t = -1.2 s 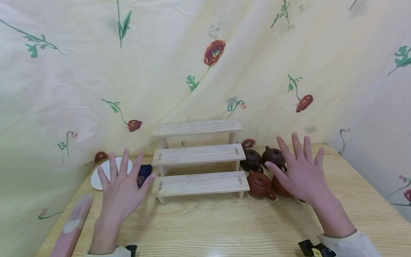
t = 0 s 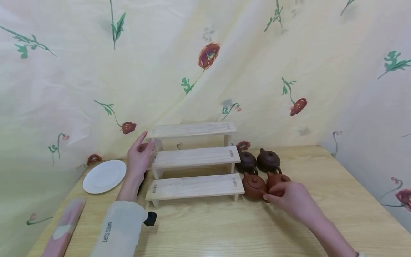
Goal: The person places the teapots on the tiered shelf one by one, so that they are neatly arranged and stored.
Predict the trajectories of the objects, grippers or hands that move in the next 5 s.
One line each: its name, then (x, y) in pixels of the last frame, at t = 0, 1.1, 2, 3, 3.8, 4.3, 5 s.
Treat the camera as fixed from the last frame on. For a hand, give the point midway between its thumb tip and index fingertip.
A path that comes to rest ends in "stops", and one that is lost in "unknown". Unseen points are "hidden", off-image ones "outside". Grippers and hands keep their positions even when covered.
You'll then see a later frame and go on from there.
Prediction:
reddish-brown clay teapot with flat knob: (254, 186) (255, 183) (222, 141) (168, 122) (162, 125) stops
right hand: (271, 197) (274, 194) (245, 145) (188, 119) (181, 120) (198, 114) (290, 155)

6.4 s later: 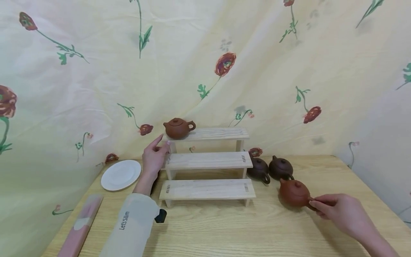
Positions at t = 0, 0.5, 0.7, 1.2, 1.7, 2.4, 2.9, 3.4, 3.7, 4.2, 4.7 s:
reddish-brown clay teapot with round knob: (294, 194) (284, 170) (273, 157) (239, 128) (225, 123) stops
left hand: (172, 137) (172, 137) (172, 137) (172, 137) (173, 137) (172, 137) (172, 137) (169, 145) (172, 158) (174, 163) (174, 164)
right hand: (318, 203) (310, 173) (298, 158) (262, 127) (246, 121) (244, 123) (244, 123) (258, 119) (271, 133) (277, 169) (275, 177)

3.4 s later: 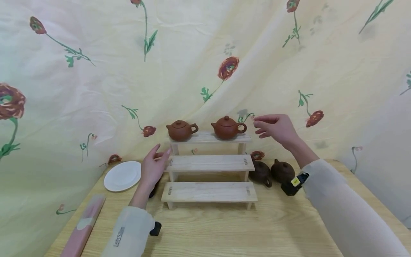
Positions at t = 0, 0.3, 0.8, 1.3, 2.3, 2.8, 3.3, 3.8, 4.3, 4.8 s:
dark brown clay teapot: (260, 171) (260, 171) (260, 171) (260, 171) (260, 171) (263, 166) (272, 158) (248, 154) (209, 150) (185, 155)
left hand: (171, 147) (175, 160) (177, 165) stops
right hand: (261, 122) (273, 137) (279, 173) (277, 181) (274, 180) (279, 175) (292, 165) (273, 158) (232, 152) (206, 155)

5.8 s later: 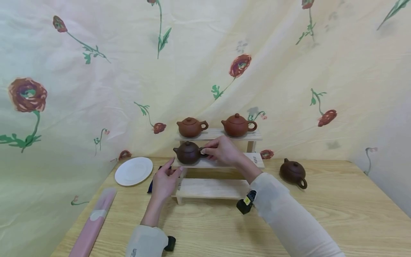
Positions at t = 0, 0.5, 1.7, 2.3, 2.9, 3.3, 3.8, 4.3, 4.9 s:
dark brown clay teapot: (292, 171) (292, 171) (292, 171) (292, 171) (294, 172) (294, 171) (294, 169) (292, 156) (281, 153)
right hand: (209, 152) (216, 146) (305, 162) (311, 180) (309, 183) (310, 183) (311, 180) (311, 166) (304, 160)

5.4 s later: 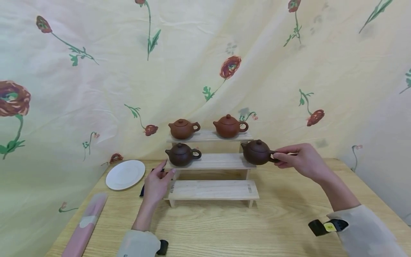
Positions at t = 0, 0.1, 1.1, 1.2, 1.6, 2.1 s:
dark brown clay teapot: (257, 152) (253, 153) (233, 154) stops
right hand: (280, 156) (278, 155) (256, 153) stops

